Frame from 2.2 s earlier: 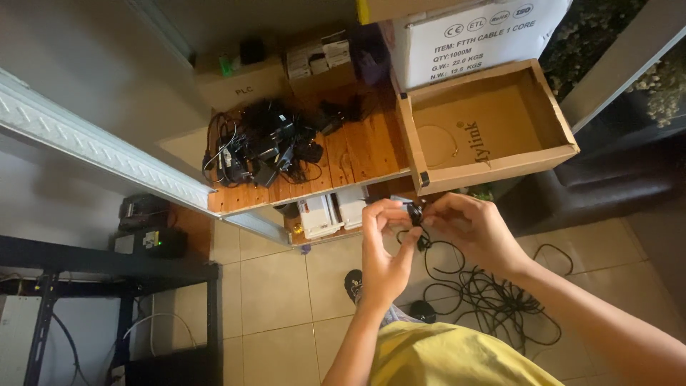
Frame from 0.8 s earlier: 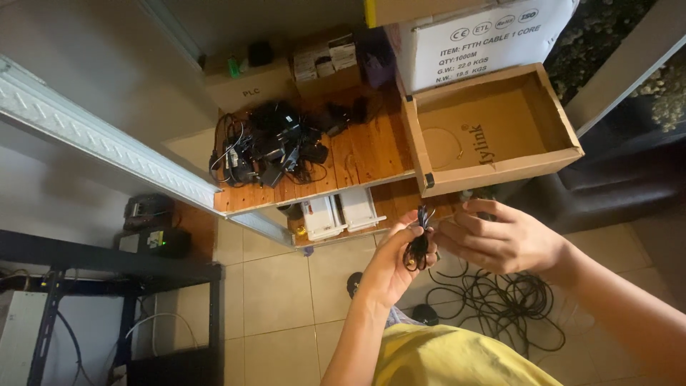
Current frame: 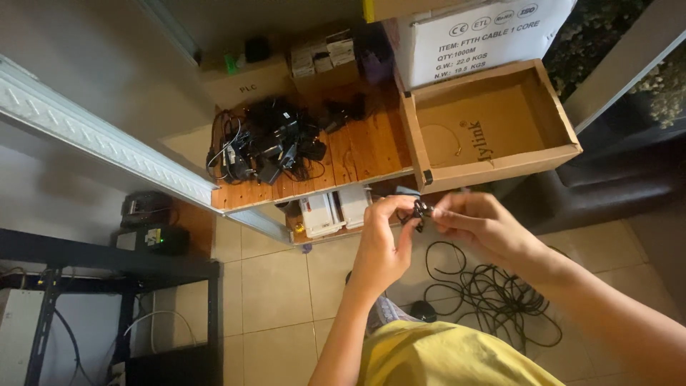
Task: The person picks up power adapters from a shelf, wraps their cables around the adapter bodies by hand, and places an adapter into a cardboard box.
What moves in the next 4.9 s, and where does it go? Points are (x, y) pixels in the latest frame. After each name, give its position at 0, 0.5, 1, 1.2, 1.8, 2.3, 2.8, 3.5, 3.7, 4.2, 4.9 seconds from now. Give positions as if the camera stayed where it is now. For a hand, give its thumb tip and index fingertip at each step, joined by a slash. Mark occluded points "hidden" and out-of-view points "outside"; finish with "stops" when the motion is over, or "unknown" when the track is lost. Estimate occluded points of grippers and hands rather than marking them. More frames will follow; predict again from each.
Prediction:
black power adapter with bundled cable: (419, 214) (425, 222) (434, 232) (435, 230) (446, 212) (455, 216) (447, 187) (405, 148) (395, 141) (391, 132) (413, 130)
left hand: (413, 224)/(404, 202) (420, 222)/(392, 192) (428, 232)/(406, 197) (433, 229)/(406, 196) (442, 229)/(443, 210) (452, 218)/(438, 194) (439, 186)/(431, 160) (403, 144)/(394, 120) (394, 137)/(385, 113) (385, 133)/(378, 110) (412, 125)/(398, 110)
right hand: (442, 215)/(435, 216) (450, 221)/(439, 202) (449, 231)/(445, 216) (450, 229)/(451, 216) (472, 212)/(459, 211) (483, 218)/(467, 212) (467, 196)/(465, 167) (415, 146)/(416, 139) (408, 141)/(408, 141) (398, 134)/(395, 139) (427, 137)/(421, 131)

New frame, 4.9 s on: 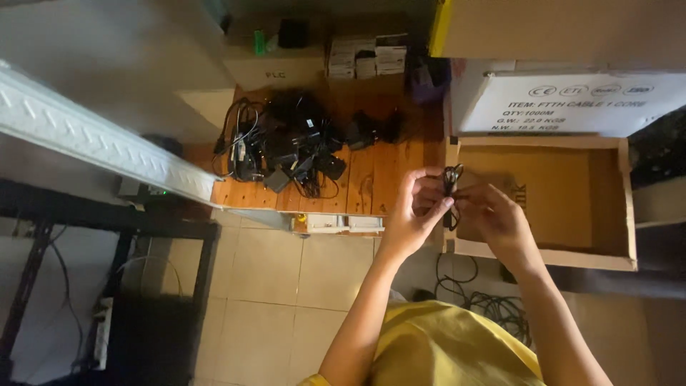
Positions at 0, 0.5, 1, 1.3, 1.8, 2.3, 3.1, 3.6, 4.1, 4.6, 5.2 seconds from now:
black power adapter with bundled cable: (451, 199) (453, 224) (481, 226) (502, 224) (463, 234) (448, 246) (556, 207) (562, 206) (568, 199) (569, 208) (569, 208)
left hand: (452, 200)/(439, 173) (462, 228)/(442, 201) (507, 247)/(507, 223) (519, 246)/(505, 217) (475, 248)/(464, 217) (450, 258)/(450, 222) (457, 251)/(461, 233) (479, 272)/(473, 239) (476, 263)/(473, 238) (479, 267)/(457, 217) (475, 252)/(441, 213)
right hand: (467, 209)/(461, 197) (471, 228)/(466, 221) (510, 232)/(500, 228) (528, 225)/(518, 237) (525, 250)/(480, 217) (473, 285)/(454, 245) (568, 235)/(578, 213) (561, 220)/(595, 219) (570, 218)/(588, 196) (621, 241)/(637, 218) (610, 234)/(625, 225)

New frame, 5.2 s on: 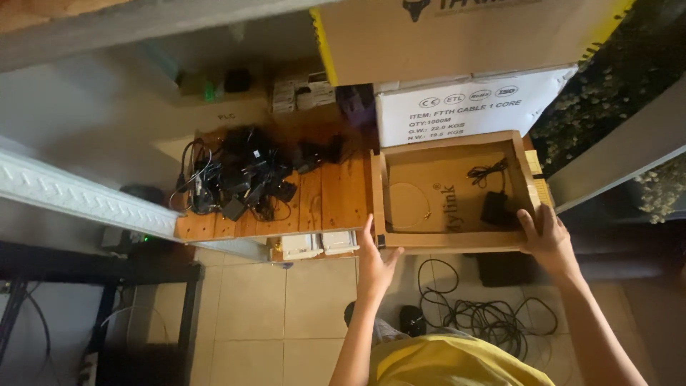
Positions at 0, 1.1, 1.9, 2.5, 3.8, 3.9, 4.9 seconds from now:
black two-pin power adapter: (308, 157) (308, 157) (308, 157) (302, 173) (324, 204) (331, 211) outside
left hand: (403, 246)/(369, 214) (305, 244)/(298, 230) (238, 210)/(241, 199) (245, 211)/(252, 201) (327, 207)/(331, 206) (332, 212)/(343, 210) outside/(550, 367)
right hand: (520, 219)/(534, 211) (396, 212)/(385, 183) (315, 173)/(327, 160) (329, 165)/(327, 170) (352, 217)/(354, 216) (363, 228)/(363, 226) outside

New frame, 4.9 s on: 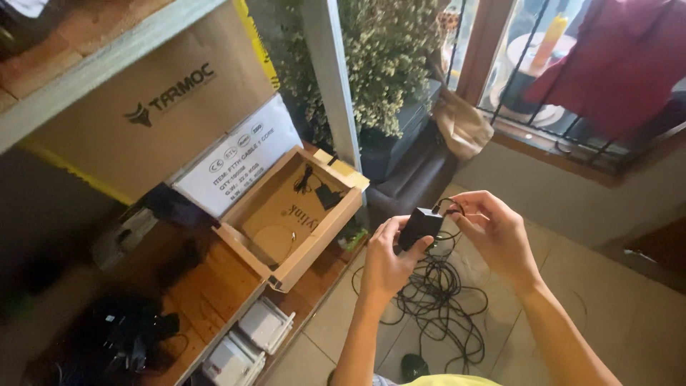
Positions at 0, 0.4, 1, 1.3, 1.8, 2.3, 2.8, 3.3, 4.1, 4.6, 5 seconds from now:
black two-pin power adapter: (420, 228) (430, 235) (385, 249) (369, 252) (365, 267) (364, 263) (368, 263) (370, 264) (385, 269) stops
left hand: (432, 239)/(413, 220) (443, 246)/(424, 227) (385, 263)/(377, 248) (374, 262)/(366, 253) (364, 269)/(362, 264) (370, 265)/(361, 262) (365, 264)/(356, 251) (367, 265)/(353, 246) (381, 275)/(361, 258) (365, 270)/(367, 262) (365, 280)/(367, 271)
right hand: (454, 216)/(453, 200) (459, 212)/(457, 199) (419, 233)/(411, 224) (407, 264)/(408, 252) (405, 279)/(402, 269) (406, 289)/(400, 274) (401, 280)/(399, 269) (408, 273)/(404, 265) (407, 279)/(393, 265) (403, 279)/(389, 262) (406, 283)/(393, 272)

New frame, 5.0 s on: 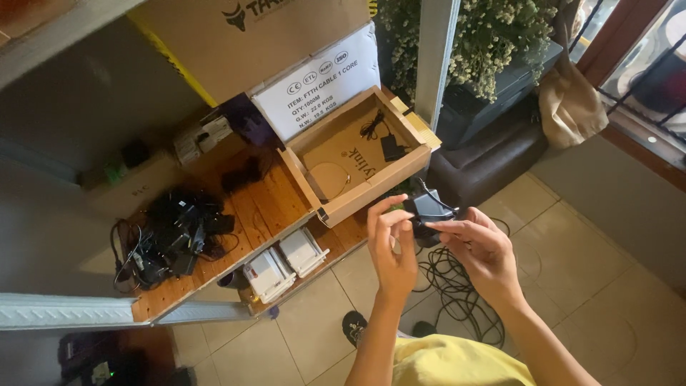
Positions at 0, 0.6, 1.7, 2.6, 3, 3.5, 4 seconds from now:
black two-pin power adapter: (430, 216) (414, 217) (364, 213) (408, 235) (396, 231) (364, 232) (411, 222)
left hand: (407, 221)/(410, 215) (381, 216)/(385, 214) (348, 216)/(341, 197) (402, 236)/(394, 209) (392, 230)/(379, 211) (349, 225)/(341, 211) (398, 209)/(394, 189)
right hand: (444, 240)/(435, 226) (435, 255)/(430, 248) (442, 256)/(429, 238) (448, 244)/(438, 239) (474, 234)/(467, 239) (550, 223)/(533, 199) (434, 234)/(420, 206)

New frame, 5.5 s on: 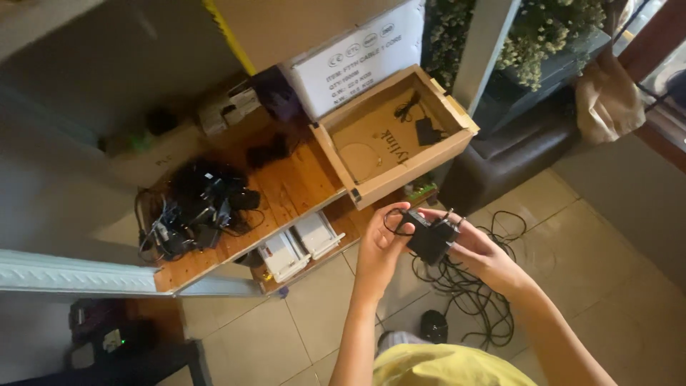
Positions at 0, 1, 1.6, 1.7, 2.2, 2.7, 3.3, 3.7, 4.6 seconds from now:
black two-pin power adapter: (431, 236) (271, 255) (266, 269) (275, 271) (269, 264) (314, 236) (378, 205) (364, 214) (383, 236)
left hand: (412, 227)/(407, 204) (253, 260)/(248, 254) (248, 276)/(236, 266) (257, 279)/(245, 267) (261, 275)/(249, 255) (310, 241)/(301, 229) (371, 224)/(367, 194) (376, 243)/(364, 204) (392, 229)/(384, 225)
right hand: (444, 245)/(428, 214) (349, 268)/(346, 268) (314, 320)/(299, 274) (309, 321)/(299, 286) (362, 305)/(362, 307) (469, 268)/(475, 275) (508, 207)/(491, 210) (483, 211)/(470, 219) (469, 250)/(447, 233)

